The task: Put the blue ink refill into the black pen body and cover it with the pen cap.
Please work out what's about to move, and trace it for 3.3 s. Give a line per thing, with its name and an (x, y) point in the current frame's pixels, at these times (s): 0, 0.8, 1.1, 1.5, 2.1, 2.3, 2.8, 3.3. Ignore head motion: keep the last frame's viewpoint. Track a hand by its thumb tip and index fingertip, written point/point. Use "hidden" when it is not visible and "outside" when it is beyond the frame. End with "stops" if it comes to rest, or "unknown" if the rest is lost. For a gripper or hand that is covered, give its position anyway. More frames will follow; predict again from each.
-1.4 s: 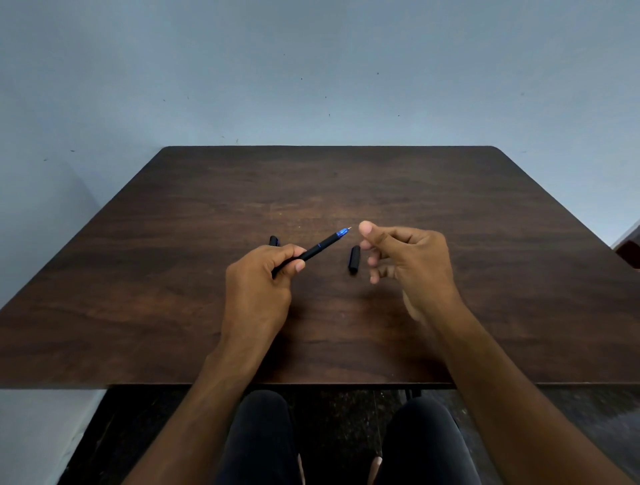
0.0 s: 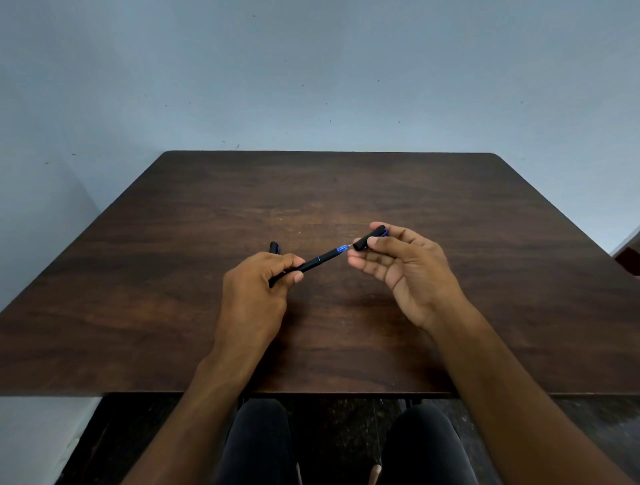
black pen body with blue refill: (311, 264) (316, 265) (314, 268) (315, 270) (308, 269) (306, 271) (300, 295) (287, 289)
black pen cap with blue clip: (371, 238) (357, 243) (342, 254) (342, 255) (336, 241) (327, 240) (295, 261) (285, 255)
left hand: (297, 274)/(302, 256) (303, 275)/(307, 258) (303, 276)/(308, 260) (302, 278)/(306, 263) (305, 273)/(304, 264) (304, 272)/(303, 267) (265, 264)/(261, 265) (273, 268)/(268, 271)
right hand: (369, 244)/(368, 230) (354, 250)/(356, 235) (358, 242)/(347, 248) (351, 245)/(341, 253) (323, 257)/(319, 260) (312, 260)/(312, 262) (290, 269)/(302, 274) (281, 260)/(294, 265)

